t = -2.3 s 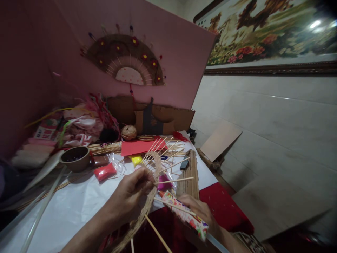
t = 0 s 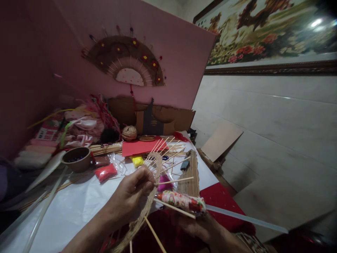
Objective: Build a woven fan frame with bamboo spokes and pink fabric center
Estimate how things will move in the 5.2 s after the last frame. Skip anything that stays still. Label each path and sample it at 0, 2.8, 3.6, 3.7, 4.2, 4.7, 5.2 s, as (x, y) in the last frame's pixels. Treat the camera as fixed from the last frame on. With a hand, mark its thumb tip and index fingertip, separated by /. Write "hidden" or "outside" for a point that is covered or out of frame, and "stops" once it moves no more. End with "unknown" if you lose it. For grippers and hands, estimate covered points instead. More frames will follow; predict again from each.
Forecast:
floral patterned hot glue gun: hidden (199, 176) (201, 184) stops
left hand: (153, 181)/(152, 188) (152, 180)/(151, 186) (153, 181)/(154, 189) (154, 182)/(154, 189) (155, 186)/(156, 190) (157, 185)/(156, 188) (157, 189)/(155, 190)

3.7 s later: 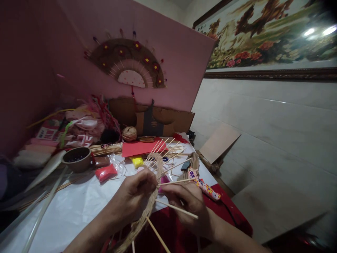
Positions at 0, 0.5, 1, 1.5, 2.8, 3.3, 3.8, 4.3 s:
left hand: (155, 182)/(155, 190) (156, 186)/(156, 191) (158, 185)/(157, 189) (158, 189)/(156, 190) (157, 189)/(158, 191) (157, 190)/(158, 192) (158, 189)/(157, 192) (159, 187)/(157, 191)
right hand: (170, 196)/(161, 190) (169, 200)/(160, 194) (168, 201)/(161, 198) (166, 204)/(159, 202) (166, 210)/(158, 205) (170, 208)/(159, 200) (176, 217)/(162, 208) (172, 215)/(161, 203)

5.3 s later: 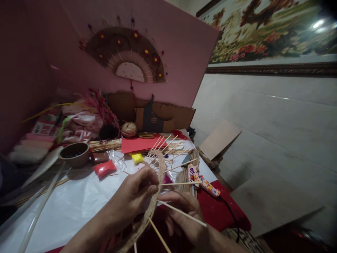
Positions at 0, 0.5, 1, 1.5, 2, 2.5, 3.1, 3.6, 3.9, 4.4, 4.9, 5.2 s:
woven fan frame with bamboo spokes and pink center: (151, 202) (151, 200) (151, 198) (144, 191) (140, 192) (142, 193) (145, 194) (148, 193) (149, 189) stops
left hand: (158, 184)/(156, 188) (158, 182)/(156, 185) (156, 182)/(154, 184) (146, 173)/(142, 171) (137, 163)/(140, 166) (143, 175)/(138, 169) (146, 172)/(141, 171) (145, 170)/(147, 175) (147, 173)/(148, 180) (138, 175)/(150, 181) (136, 175)/(150, 181) (135, 175)/(150, 181)
right hand: (170, 207)/(160, 200) (171, 211)/(161, 197) (174, 217)/(160, 209) (165, 185)/(168, 191) (154, 187)/(148, 180) (158, 192)/(149, 181) (159, 197)/(151, 184) (167, 192)/(163, 183) (171, 190)/(164, 177) (165, 191)/(160, 177) (170, 193)/(165, 181) (174, 195)/(169, 188)

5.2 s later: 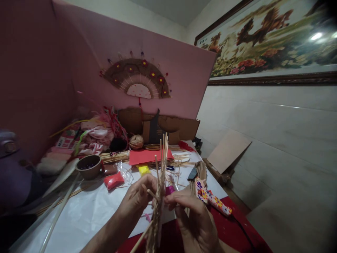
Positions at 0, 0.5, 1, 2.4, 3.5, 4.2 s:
woven fan frame with bamboo spokes and pink center: (158, 201) (159, 202) (143, 197) (142, 165) (134, 174) (134, 174)
left hand: (145, 187)/(158, 193) (144, 180)/(158, 190) (128, 164)/(140, 169) unknown
right hand: (181, 209)/(176, 201) (181, 204)/(177, 196) (184, 186)/(184, 192) (158, 166)/(162, 170) (152, 186)/(155, 194) (161, 191)/(153, 197)

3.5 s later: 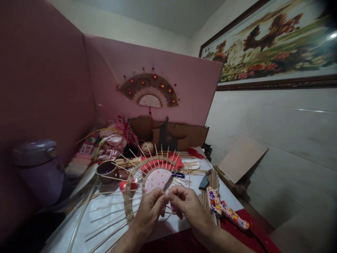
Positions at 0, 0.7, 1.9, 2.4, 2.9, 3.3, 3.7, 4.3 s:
woven fan frame with bamboo spokes and pink center: (147, 179) (147, 179) (147, 179) (147, 179) (146, 180) (147, 177) (151, 182) (160, 191)
floral patterned hot glue gun: (223, 207) (223, 207) (223, 207) (223, 207) (223, 207) (221, 199) (224, 199) (227, 193)
left hand: (167, 192)/(163, 208) (171, 197)/(170, 203) (170, 200)/(169, 211) (162, 189)/(160, 197) (131, 169)/(130, 161) (137, 164)/(130, 157) unknown
right hand: (166, 192)/(169, 200) (175, 197)/(167, 203) (174, 195)/(168, 200) (176, 189)/(179, 196) (203, 180)/(196, 195) (227, 202)/(225, 193) (227, 210)/(219, 197) (217, 199)/(213, 223)

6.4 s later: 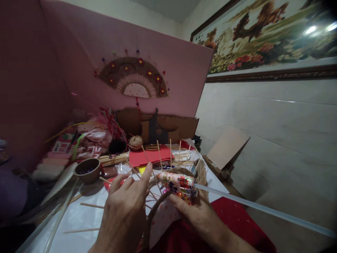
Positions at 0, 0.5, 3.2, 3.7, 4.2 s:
woven fan frame with bamboo spokes and pink center: (150, 204) (149, 205) hidden hidden (129, 181)
floral patterned hot glue gun: (180, 186) (180, 186) (211, 193) stops
right hand: (171, 193)/(166, 178) (172, 193)/(165, 181) (181, 169)/(179, 169) (182, 162)/(182, 165) (187, 158)/(187, 160)

